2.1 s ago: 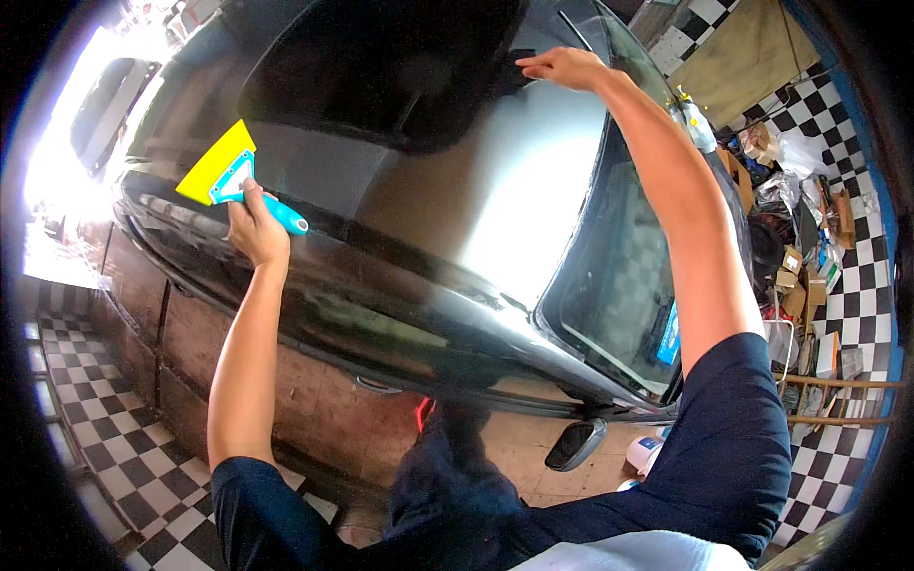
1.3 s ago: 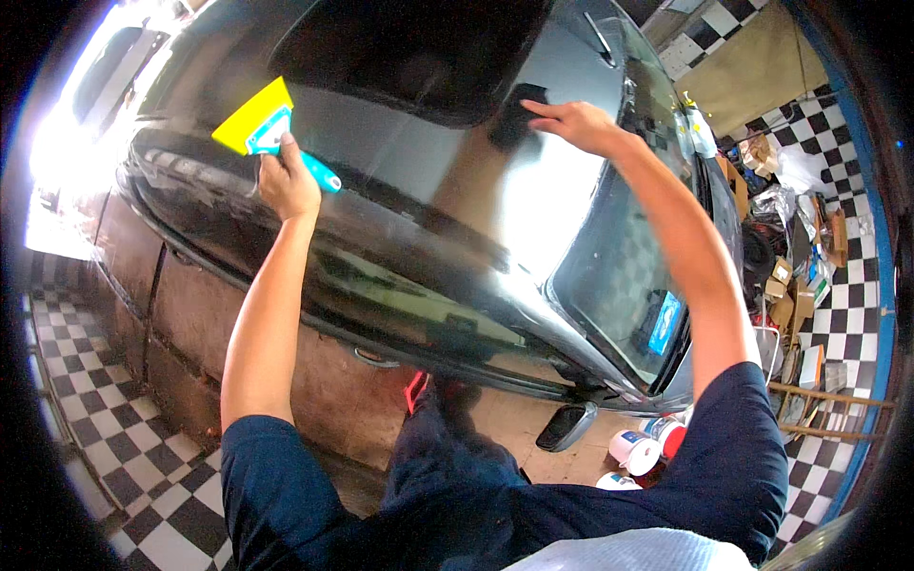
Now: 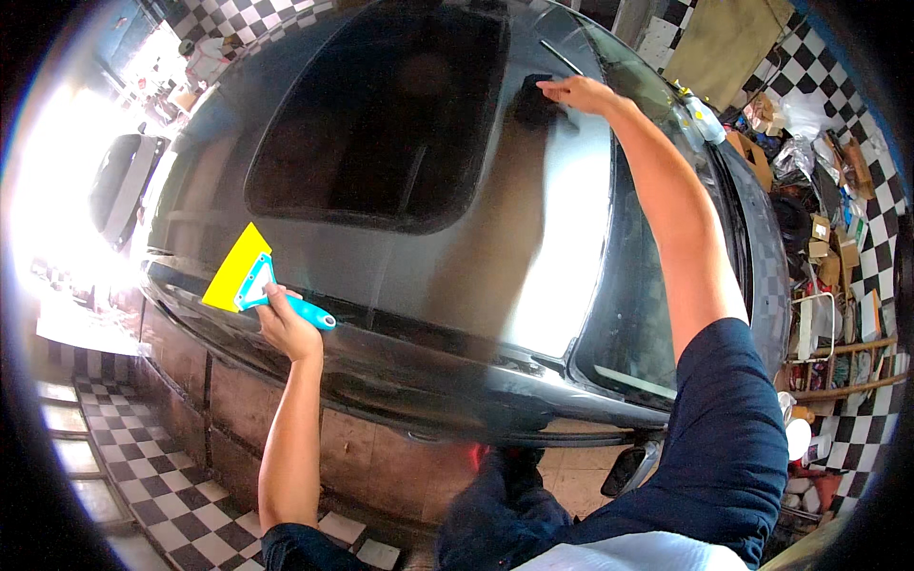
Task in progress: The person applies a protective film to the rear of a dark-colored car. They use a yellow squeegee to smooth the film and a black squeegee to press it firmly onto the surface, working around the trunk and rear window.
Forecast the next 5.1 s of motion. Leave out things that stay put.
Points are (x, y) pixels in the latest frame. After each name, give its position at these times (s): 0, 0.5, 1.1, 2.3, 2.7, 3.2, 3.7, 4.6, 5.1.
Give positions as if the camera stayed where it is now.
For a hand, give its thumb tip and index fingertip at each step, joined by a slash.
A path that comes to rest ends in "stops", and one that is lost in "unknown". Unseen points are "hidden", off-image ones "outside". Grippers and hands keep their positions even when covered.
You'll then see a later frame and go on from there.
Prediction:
yellow squeegee with teal handle: (257, 284) (255, 286) (249, 286) (247, 285) (257, 275) (261, 273) (262, 262) (267, 264) (261, 270)
black squeegee: (540, 89) (619, 127) (560, 88) (594, 110) (676, 198) (666, 268) (549, 221) (612, 293) (608, 433)
left hand: (265, 285)/(282, 290) (264, 288)/(280, 293) (257, 290)/(272, 290) (255, 285)/(270, 286) (265, 278)/(275, 280) (277, 269)/(278, 270) (268, 265)/(283, 262) (279, 268)/(282, 265) (267, 277)/(283, 267)
right hand: (541, 93)/(536, 84) (624, 124)/(626, 124) (565, 91)/(569, 85) (605, 114)/(601, 104) (671, 194)/(672, 184) (672, 269)/(668, 248) (563, 239)/(554, 216) (633, 297)/(628, 286) (641, 448)/(621, 411)

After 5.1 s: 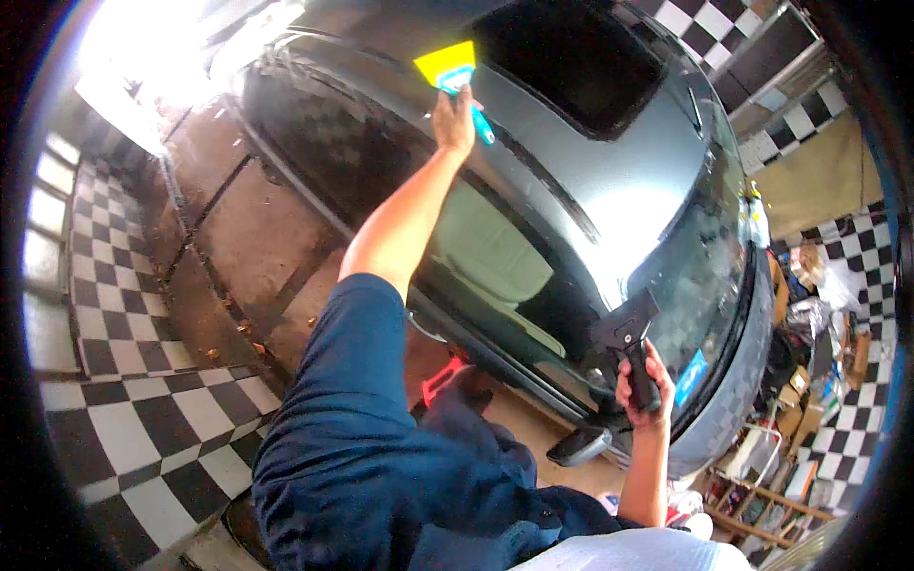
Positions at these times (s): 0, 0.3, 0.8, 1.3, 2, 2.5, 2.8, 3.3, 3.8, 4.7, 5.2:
yellow squeegee with teal handle: (456, 81) (515, 299) (458, 388) (428, 378) (313, 353) (269, 377) (262, 387) (254, 368) (222, 343) (261, 228) (211, 59)
black squeegee: (631, 344) (580, 362) (528, 407) (465, 376) (328, 347) (281, 374) (273, 382) (266, 365) (234, 336) (276, 223) (357, 103)
red plastic stool: (444, 381) (444, 381) (444, 381) (444, 381) (444, 381) (463, 400) (461, 396) (432, 374) (362, 291) (329, 251) (306, 220)
left hand: (465, 87)/(467, 93) (521, 308)/(517, 305) (483, 396)/(483, 392) (441, 384)/(444, 374) (325, 354)/(333, 352) (277, 385)/(284, 389) (271, 390)/(277, 392) (263, 366)/(267, 368) (233, 344)/(236, 345) (264, 239)/(268, 236) (227, 58)/(232, 60)
right hand: (656, 361)/(644, 335) (607, 378)/(582, 351) (558, 428)/(533, 400) (454, 402)/(475, 367) (495, 427)/(499, 423) (456, 405)/(459, 407) (460, 403)/(465, 404) (431, 374)/(441, 376) (355, 287)/(368, 288) (274, 244)/(263, 226) (357, 95)/(368, 82)

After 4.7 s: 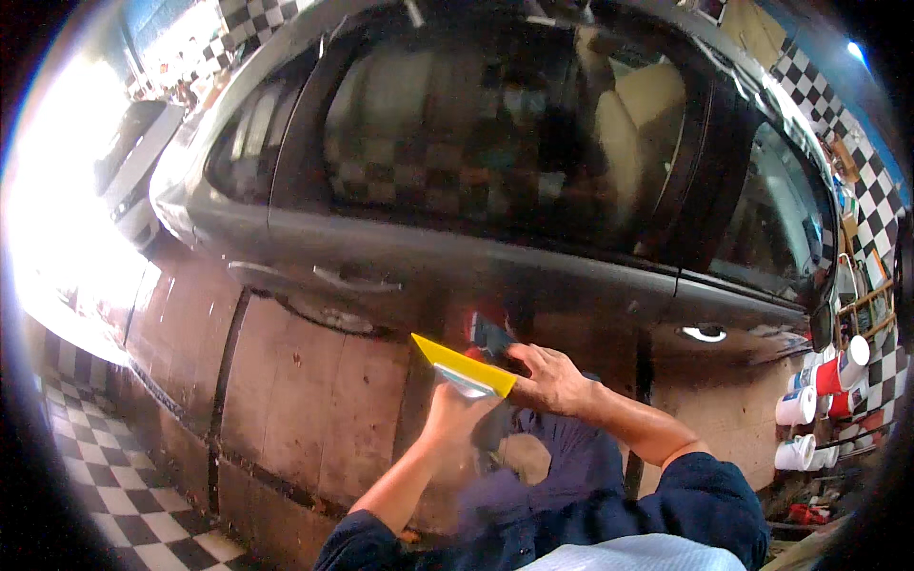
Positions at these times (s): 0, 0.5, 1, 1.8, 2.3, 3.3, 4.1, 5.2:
yellow squeegee with teal handle: (464, 380) outside (170, 18) (275, 8) (248, 27) (270, 27) (267, 36) (241, 53)
black squeegee: (503, 348) (727, 51) (724, 42) (701, 18) outside outside outside outside
red plastic stool: (500, 367) (481, 333) (481, 333) (481, 333) (481, 333) hidden hidden hidden
left hand: (500, 391)/(491, 384) outside (196, 12)/(189, 28) (297, 8)/(285, 22) (274, 22)/(275, 38) (285, 28)/(284, 42) (280, 38)/(278, 52) (262, 62)/(263, 74)
right hand: (515, 388)/(483, 369) (712, 42)/(719, 29) (720, 44)/(727, 45) (689, 23)/(692, 18) outside outside outside outside

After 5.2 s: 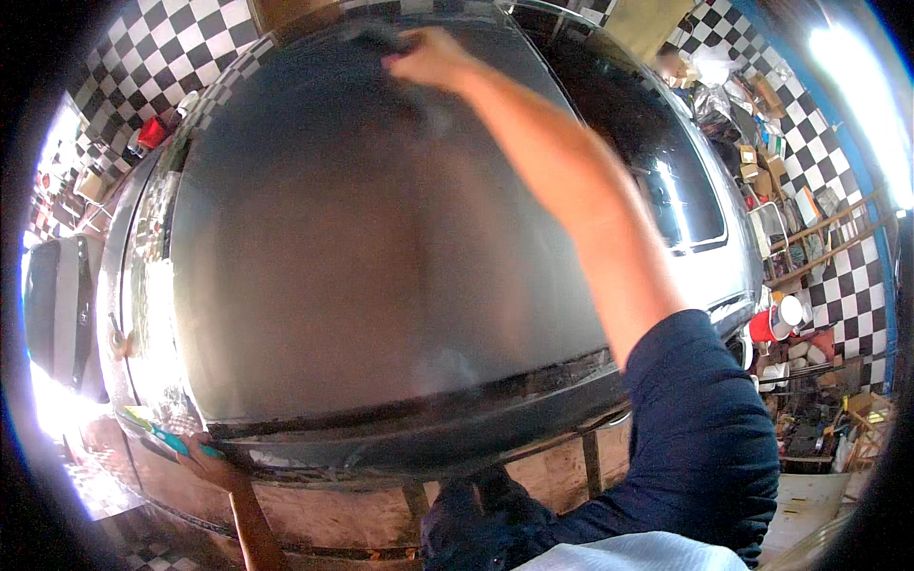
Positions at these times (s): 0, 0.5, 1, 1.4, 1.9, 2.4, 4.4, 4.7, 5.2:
yellow squeegee with teal handle: (166, 438) (163, 440) (166, 437) (163, 435) (175, 431) (169, 427) (164, 419) stops
black squeegee: (383, 41) (533, 30) (524, 23) (336, 61) (590, 63) (535, 80) (643, 144) (676, 212) (478, 164)
left hand: (192, 438)/(198, 437) (184, 445)/(200, 448) (187, 437)/(191, 435) (189, 435)/(189, 436) (190, 432)/(197, 432) (182, 422)/(192, 422) (178, 417)/(188, 421) stops
right hand: (395, 62)/(402, 53) (534, 48)/(553, 43) (515, 39)/(533, 38) (366, 70)/(360, 54) (575, 78)/(583, 78) (519, 100)/(527, 92) (619, 160)/(616, 143) (683, 191)/(692, 199) (484, 190)/(479, 161)

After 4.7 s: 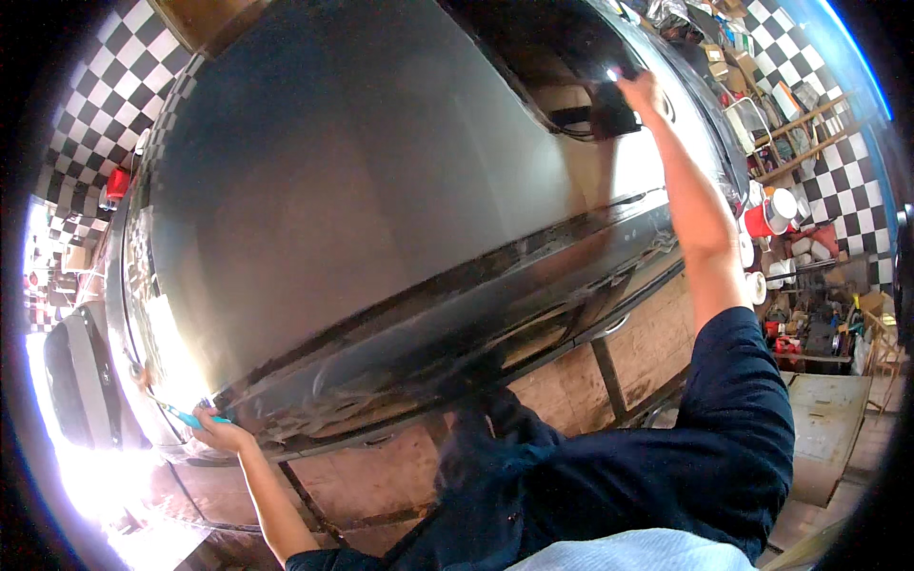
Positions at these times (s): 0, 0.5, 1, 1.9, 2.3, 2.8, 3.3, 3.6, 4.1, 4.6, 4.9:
black squeegee: (611, 97) (362, 99) (210, 141) (138, 199) (416, 1) (203, 120) (168, 231) (170, 185) (209, 105) outside outside
right hand: (611, 75)/(627, 82) (370, 118)/(365, 96) (236, 139)/(233, 123) (158, 200)/(157, 199) (420, 6)/outside (217, 137)/(214, 123) (181, 236)/(176, 218) (183, 199)/(181, 181) (226, 106)/(225, 95) (334, 12)/(357, 0) outside

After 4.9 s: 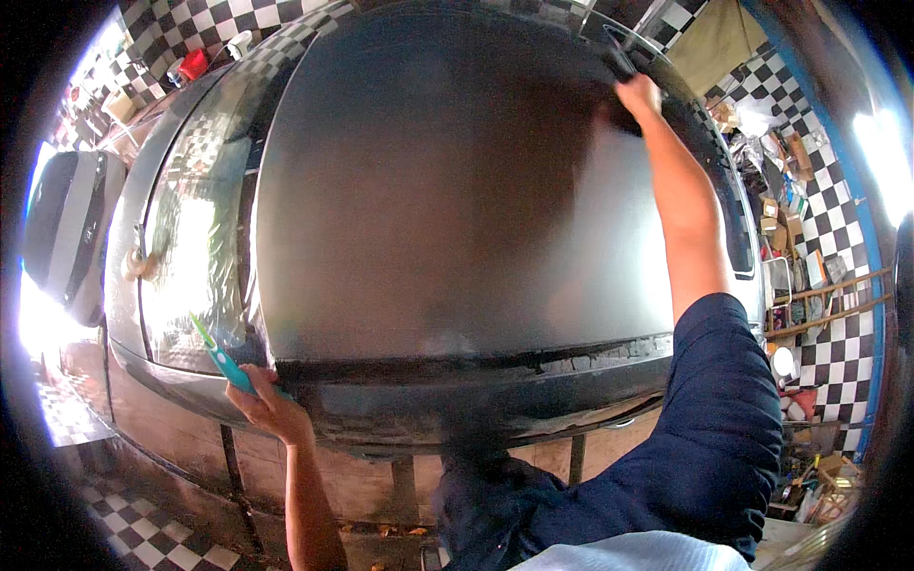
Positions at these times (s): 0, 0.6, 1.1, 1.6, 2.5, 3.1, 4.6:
yellow squeegee with teal handle: (226, 365) (229, 364) (224, 339) (229, 328) (223, 345) (228, 333) (215, 361)
black squeegee: (621, 61) (338, 34) (272, 79) (554, 91) (234, 96) (197, 139) (420, 101)
left hand: (245, 370)/(251, 375) (251, 369)/(249, 368) (257, 357)/(253, 360) (258, 342)/(254, 351) (256, 360)/(252, 365) (259, 351)/(255, 354) (237, 365)/(241, 363)
right hand: (614, 79)/(627, 81) (329, 57)/(345, 49) (283, 98)/(289, 79) (532, 99)/(547, 74) (240, 112)/(251, 99) (217, 148)/(216, 136) (417, 142)/(419, 127)

